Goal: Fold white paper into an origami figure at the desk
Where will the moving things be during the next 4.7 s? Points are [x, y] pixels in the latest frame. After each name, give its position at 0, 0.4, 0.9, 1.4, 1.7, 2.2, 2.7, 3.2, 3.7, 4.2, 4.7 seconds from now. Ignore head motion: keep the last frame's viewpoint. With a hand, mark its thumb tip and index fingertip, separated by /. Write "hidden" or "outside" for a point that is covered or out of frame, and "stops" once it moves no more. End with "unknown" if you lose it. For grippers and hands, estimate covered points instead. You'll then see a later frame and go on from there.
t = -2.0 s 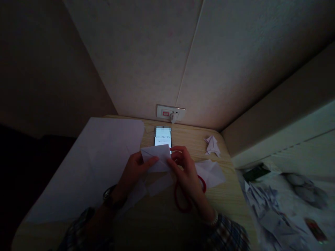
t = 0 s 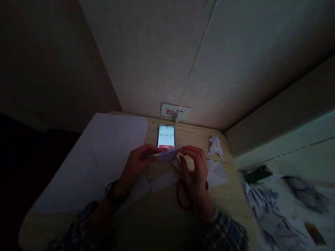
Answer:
white folded origami paper: [165, 154] [164, 158] [163, 153] [160, 155] [160, 157] [156, 157] [158, 154] [157, 153] [159, 156] [162, 156] [165, 157]
left hand: [163, 156]/[162, 153] [158, 150]/[160, 146] [155, 147]/[155, 136] [155, 150]/[159, 139] [150, 155]/[160, 136] [159, 150]/[154, 136] [162, 153]/[157, 148] [161, 150]/[158, 148] [164, 154]/[159, 152] [167, 156]/[163, 151] [169, 160]/[166, 151]
right hand: [181, 157]/[179, 151] [181, 157]/[175, 158] [181, 162]/[171, 161] [177, 165]/[163, 154] [176, 164]/[163, 153] [170, 162]/[167, 151] [168, 159]/[176, 151] [171, 160]/[168, 156] [172, 159]/[169, 159] [173, 156]/[175, 160] [175, 155]/[178, 158]

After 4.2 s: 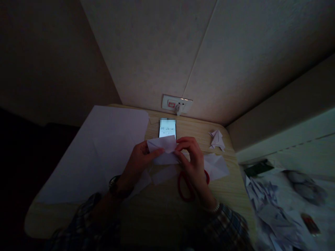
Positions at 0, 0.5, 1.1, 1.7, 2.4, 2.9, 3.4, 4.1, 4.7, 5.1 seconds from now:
white folded origami paper: [163, 149] [166, 150] [165, 151] [164, 151] [167, 151] [167, 154] [166, 157] [166, 161] [165, 157] [164, 155]
left hand: [168, 149]/[164, 144] [171, 152]/[167, 144] [171, 154]/[167, 145] [171, 155]/[166, 144] [170, 153]/[166, 152] [171, 155]/[167, 152] [171, 155]/[167, 153] [172, 157]/[168, 158] [170, 155]/[167, 154] [170, 153]/[166, 152]

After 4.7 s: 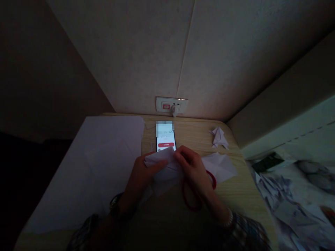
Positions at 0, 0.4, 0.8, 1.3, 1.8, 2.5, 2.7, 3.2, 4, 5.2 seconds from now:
white folded origami paper: [164, 164] [163, 162] [162, 161] [161, 158] [164, 159] [160, 153] [160, 157] [163, 163] [165, 166] [163, 159]
left hand: [170, 162]/[167, 160] [169, 159]/[165, 158] [169, 161]/[165, 157] [168, 159]/[165, 156] [169, 162]/[161, 155] [166, 157]/[157, 146] [167, 159]/[160, 150] [169, 162]/[165, 155] [170, 165]/[169, 156] [167, 159]/[165, 154]
right hand: [173, 152]/[176, 162] [168, 154]/[177, 164] [173, 153]/[177, 163] [167, 156]/[173, 164] [170, 155]/[176, 163] [167, 158]/[172, 162] [169, 158]/[171, 154] [172, 156]/[169, 154] [176, 162]/[174, 168] [176, 152]/[177, 156]

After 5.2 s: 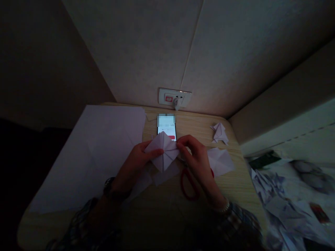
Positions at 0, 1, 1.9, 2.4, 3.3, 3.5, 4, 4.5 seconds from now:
white folded origami paper: [164, 151] [166, 158] [165, 155] [165, 157] [162, 156] [163, 157] [163, 155] [165, 158]
left hand: [168, 150]/[166, 146] [172, 155]/[168, 152] [171, 153]/[166, 150] [173, 156]/[167, 150] [172, 154]/[166, 153] [173, 155]/[167, 156] [170, 152]/[163, 151] [169, 152]/[164, 155]
right hand: [177, 144]/[177, 148] [175, 145]/[176, 149] [171, 146]/[174, 148] [174, 145]/[176, 147] [170, 148]/[172, 146] [170, 147]/[174, 153] [174, 144]/[176, 151] [176, 147]/[176, 155]

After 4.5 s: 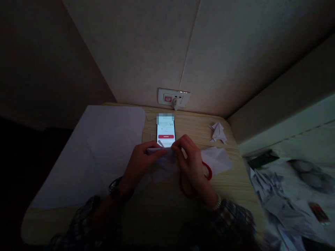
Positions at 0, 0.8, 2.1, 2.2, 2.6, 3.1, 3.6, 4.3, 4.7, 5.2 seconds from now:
left hand: [168, 150]/[163, 154] [169, 150]/[164, 153] [166, 150]/[165, 148] [167, 154]/[165, 152] [169, 162]/[167, 162] [169, 158]/[167, 154] [168, 157]/[164, 159] [169, 154]/[163, 158] [167, 153]/[166, 151] [170, 153]/[167, 149]
right hand: [174, 146]/[174, 154] [169, 145]/[172, 153] [170, 147]/[174, 145] [170, 146]/[173, 146] [168, 149]/[165, 146] [170, 148]/[164, 142] [171, 149]/[159, 141] [166, 150]/[166, 153] [175, 143]/[176, 141] [175, 145]/[173, 143]

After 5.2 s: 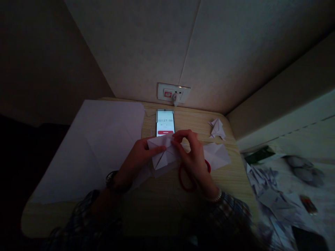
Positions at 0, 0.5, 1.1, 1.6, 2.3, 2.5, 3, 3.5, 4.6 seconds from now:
left hand: [169, 148]/[167, 145] [170, 149]/[168, 147] [169, 149]/[165, 150] [168, 148]/[163, 151] [166, 145]/[165, 150] [167, 145]/[166, 148] [165, 142]/[167, 146] [163, 142]/[163, 149] [168, 143]/[165, 146]
right hand: [175, 140]/[173, 138] [176, 137]/[177, 138] [174, 138]/[176, 141] [171, 140]/[174, 140] [172, 142]/[174, 145] [171, 141]/[174, 145] [170, 142]/[173, 147] [169, 142]/[172, 144] [175, 139]/[177, 145]

